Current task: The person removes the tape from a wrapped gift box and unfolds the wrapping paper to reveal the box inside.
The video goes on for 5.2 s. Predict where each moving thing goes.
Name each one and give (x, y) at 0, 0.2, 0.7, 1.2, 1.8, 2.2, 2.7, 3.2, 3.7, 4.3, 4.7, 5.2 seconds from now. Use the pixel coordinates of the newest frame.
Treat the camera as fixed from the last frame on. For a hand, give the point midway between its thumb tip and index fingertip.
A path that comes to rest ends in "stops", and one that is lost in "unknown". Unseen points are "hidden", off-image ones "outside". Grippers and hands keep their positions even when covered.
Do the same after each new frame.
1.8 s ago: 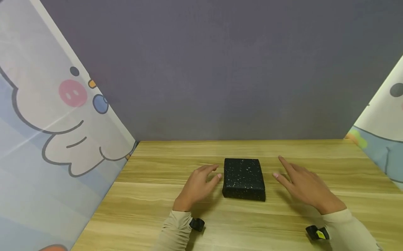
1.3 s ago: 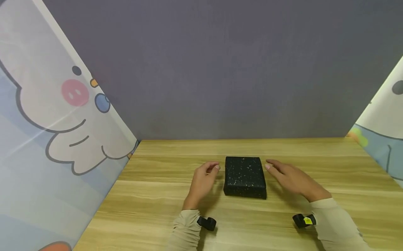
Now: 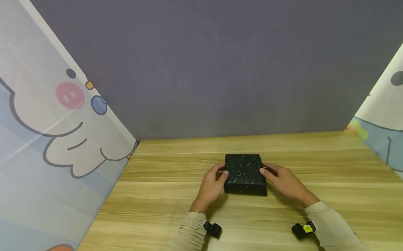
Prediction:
black speckled wrapped gift box: (245, 174) (245, 175) (245, 173) (245, 172) (244, 168) (244, 169) (242, 166) (242, 166) (246, 167) (248, 170) (248, 172) (249, 173)
left hand: (228, 170) (228, 170) (227, 170) (227, 170) (226, 169) (225, 169) (219, 166) (220, 166) (225, 166) (231, 171) (232, 176) (232, 178)
right hand: (264, 168) (264, 168) (264, 169) (264, 169) (267, 164) (268, 165) (269, 164) (270, 166) (271, 167) (273, 167) (271, 166) (266, 168)

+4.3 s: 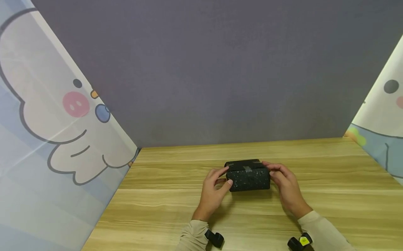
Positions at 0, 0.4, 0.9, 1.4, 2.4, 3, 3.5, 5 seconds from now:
left hand: (231, 176) (232, 181) (232, 184) (234, 181) (238, 175) (237, 172) (235, 172) (232, 172)
right hand: (272, 173) (270, 172) (266, 174) stops

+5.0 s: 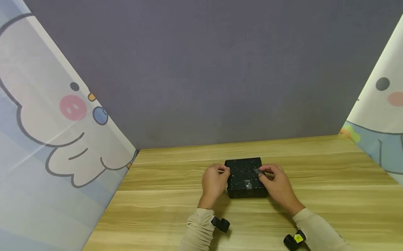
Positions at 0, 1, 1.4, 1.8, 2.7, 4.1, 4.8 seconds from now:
left hand: (230, 173) (226, 174) (224, 174) (226, 171) (227, 173) (218, 174) (215, 170)

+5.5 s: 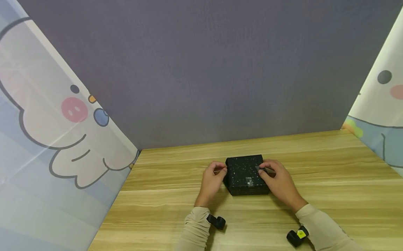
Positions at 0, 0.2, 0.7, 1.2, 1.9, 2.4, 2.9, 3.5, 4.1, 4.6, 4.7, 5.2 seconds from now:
left hand: (227, 170) (230, 171) (231, 171) (232, 171) (232, 171) (231, 171) (237, 171) stops
right hand: (262, 171) (261, 172) (254, 179) (252, 184) (252, 185) (250, 185) (251, 184) (254, 185) (256, 188) (257, 195) (257, 196) (259, 189)

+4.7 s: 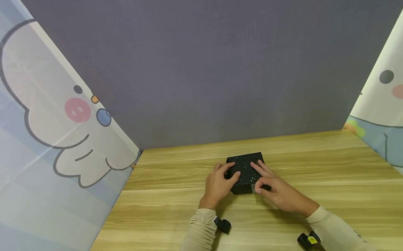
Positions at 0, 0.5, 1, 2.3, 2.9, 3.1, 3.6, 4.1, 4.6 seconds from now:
right hand: (259, 195) (261, 188) (264, 180) (265, 170) (266, 174) stops

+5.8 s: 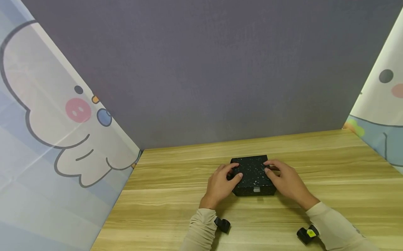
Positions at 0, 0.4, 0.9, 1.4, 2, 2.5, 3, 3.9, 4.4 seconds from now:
left hand: (242, 171) (243, 171) (242, 171) (242, 171) (242, 171) (234, 166) (233, 174) (233, 177) (231, 178)
right hand: (267, 168) (269, 170) (275, 173) (278, 173) (285, 174) (288, 174) (287, 174) (272, 174) (277, 170)

